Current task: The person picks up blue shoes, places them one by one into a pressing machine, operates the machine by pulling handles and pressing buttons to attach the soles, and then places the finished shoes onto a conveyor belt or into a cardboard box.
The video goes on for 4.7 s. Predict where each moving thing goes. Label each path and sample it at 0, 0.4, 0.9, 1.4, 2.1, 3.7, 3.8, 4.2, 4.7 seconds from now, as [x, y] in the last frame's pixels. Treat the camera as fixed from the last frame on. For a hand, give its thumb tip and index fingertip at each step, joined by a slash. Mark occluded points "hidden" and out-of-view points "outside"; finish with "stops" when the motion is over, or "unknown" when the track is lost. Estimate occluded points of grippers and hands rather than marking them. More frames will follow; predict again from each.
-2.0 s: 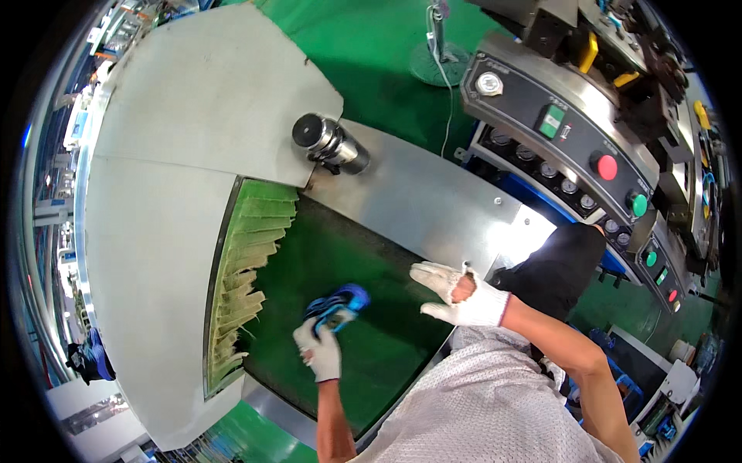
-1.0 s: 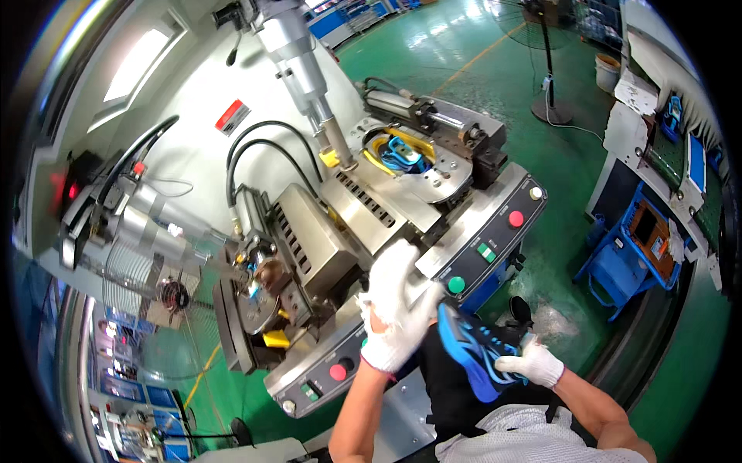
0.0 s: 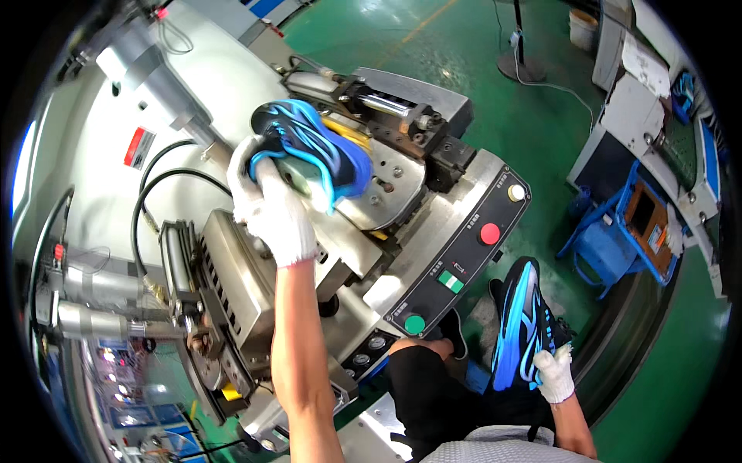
blue and black sneaker: [524, 326] [431, 198] [331, 145] [278, 139] stops
blue and black sneaker: [311, 150] [424, 406] [412, 396] [412, 406] [447, 398] hidden hidden hidden hidden
left hand: [261, 159]/[253, 140] [412, 425]/[422, 414] [400, 430]/[412, 416] [411, 433]/[421, 421] [433, 403]/[437, 389] [435, 417]/[433, 407] [409, 429]/[407, 420] outside outside
right hand: [531, 359]/[538, 346] [458, 214]/[484, 191] [333, 154]/[346, 138] [352, 282]/[338, 236] [481, 441]/[501, 381] [656, 257]/[661, 245] [595, 295]/[598, 279] [409, 421]/[389, 406] [405, 450]/[390, 433]

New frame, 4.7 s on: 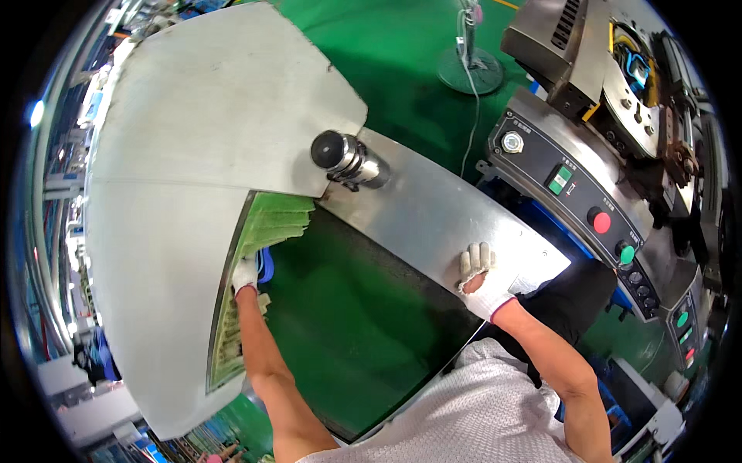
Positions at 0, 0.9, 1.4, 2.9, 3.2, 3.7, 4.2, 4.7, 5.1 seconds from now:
blue and black sneaker: [634, 67] [634, 67] [634, 67] [440, 232] [433, 215] [432, 215] [434, 221] [531, 208] [531, 208]
blue and black sneaker: [263, 265] [355, 303] [590, 308] [679, 123] [629, 71] [618, 77] [661, 63] stops
left hand: [251, 252]/[246, 264] [348, 306]/[327, 293] [607, 268]/[620, 230] [427, 244]/[409, 220] [427, 245]/[417, 219] [430, 243]/[419, 218] [435, 239]/[416, 216] unknown
right hand: [458, 284]/[468, 254] [455, 282]/[462, 258] [573, 314]/[548, 282] [684, 143]/[678, 136] [627, 55]/[631, 61] [616, 64]/[623, 69] unknown

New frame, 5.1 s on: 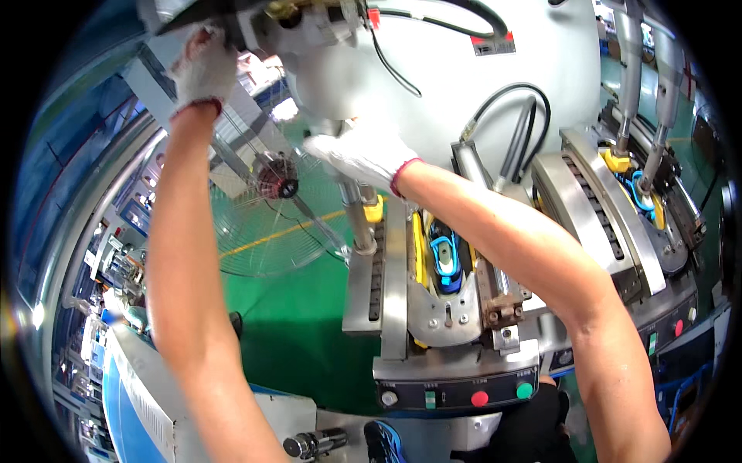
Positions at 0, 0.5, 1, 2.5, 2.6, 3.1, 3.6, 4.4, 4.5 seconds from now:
blue and black sneaker: [384, 443] [384, 443] [384, 443] [392, 452] [408, 453] [419, 451] [425, 446] [536, 460] [542, 461]
left hand: [223, 42]/[217, 31] [221, 35]/[219, 20] [209, 30]/[204, 24] [384, 448]/[369, 444] [406, 449]/[380, 442] [419, 454]/[406, 444] [425, 445]/[414, 437] [525, 439]/[521, 443] [533, 441]/[526, 444]
right hand: [311, 143]/[339, 148] [314, 125]/[344, 128] [292, 127]/[327, 122] [529, 451]/[524, 436] [542, 451]/[538, 435] [531, 462]/[524, 446] outside/[486, 459] outside/[549, 452] outside/[550, 451]

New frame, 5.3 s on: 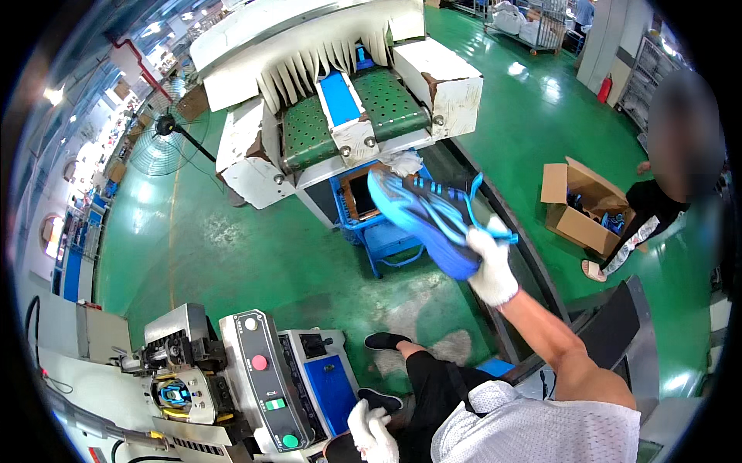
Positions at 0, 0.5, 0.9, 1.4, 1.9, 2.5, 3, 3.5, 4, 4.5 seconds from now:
blue and black sneaker: [431, 220] [385, 86] [368, 82] stops
blue and black sneaker: outside outside outside outside outside outside [612, 448] outside hidden hidden
left hand: [370, 418]/[360, 404] [382, 433]/[370, 425] [377, 434]/[368, 426] [369, 451]/[361, 442] outside outside [620, 458]/[625, 447] outside outside outside
right hand: [469, 233]/[467, 223] [377, 86]/[398, 82] [392, 180]/[399, 156] [384, 408]/[372, 393] outside outside outside outside outside outside

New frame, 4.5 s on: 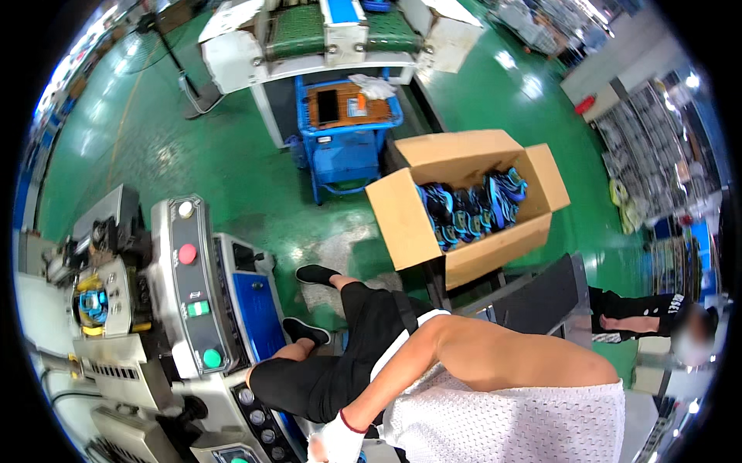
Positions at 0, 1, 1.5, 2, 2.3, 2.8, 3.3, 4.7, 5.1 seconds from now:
blue and black sneaker: hidden outside outside outside outside outside outside [342, 457] [328, 308]
blue and black sneaker: hidden outside outside [243, 437] [252, 423] outside [169, 458] outside outside
left hand: outside [333, 462]/outside outside outside unknown
right hand: outside [364, 462]/[333, 462] [330, 424]/[306, 416] [310, 401]/[286, 373] [315, 376]/[317, 371] outside [164, 458]/[157, 448] [384, 455]/[322, 453] [363, 303]/[341, 275]

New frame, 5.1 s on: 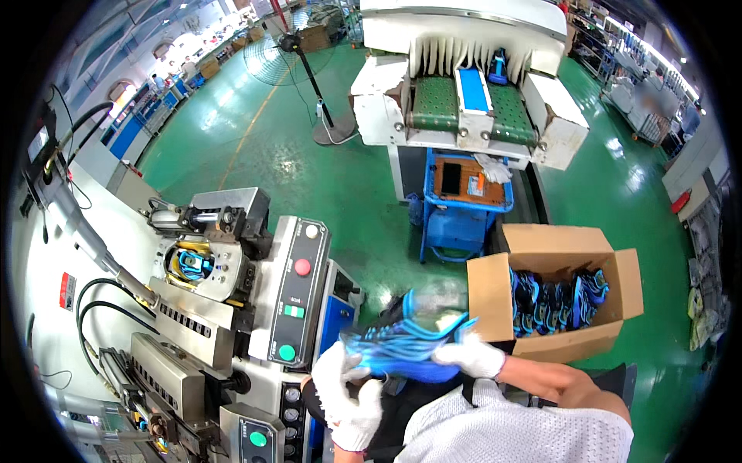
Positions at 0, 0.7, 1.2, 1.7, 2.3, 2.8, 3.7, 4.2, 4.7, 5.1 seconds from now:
blue and black sneaker: [192, 264] [192, 264] [192, 264] [192, 264] [192, 264] [192, 264] [192, 264] [168, 292] [159, 275] [327, 442]
blue and black sneaker: [406, 347] [431, 70] hidden hidden hidden hidden [421, 67] stops
blue and black sneaker: hidden hidden outside outside outside outside [368, 371] [356, 340] [377, 329] [283, 272]
left hand: [361, 382]/[339, 350] [403, 385]/[387, 371] [365, 440]/[354, 436] outside outside outside [228, 342]/[200, 327] [161, 276]/[154, 279] [131, 286]/[123, 290] [323, 460]/[317, 450]
right hand: [432, 354]/[423, 329] [432, 88]/[445, 77] [388, 273]/[385, 257] [349, 459]/[325, 462] [324, 407]/[306, 400] [363, 453]/[349, 453] [393, 374]/[387, 332] [381, 355]/[405, 365] [402, 344]/[403, 334] [315, 283]/[316, 263]

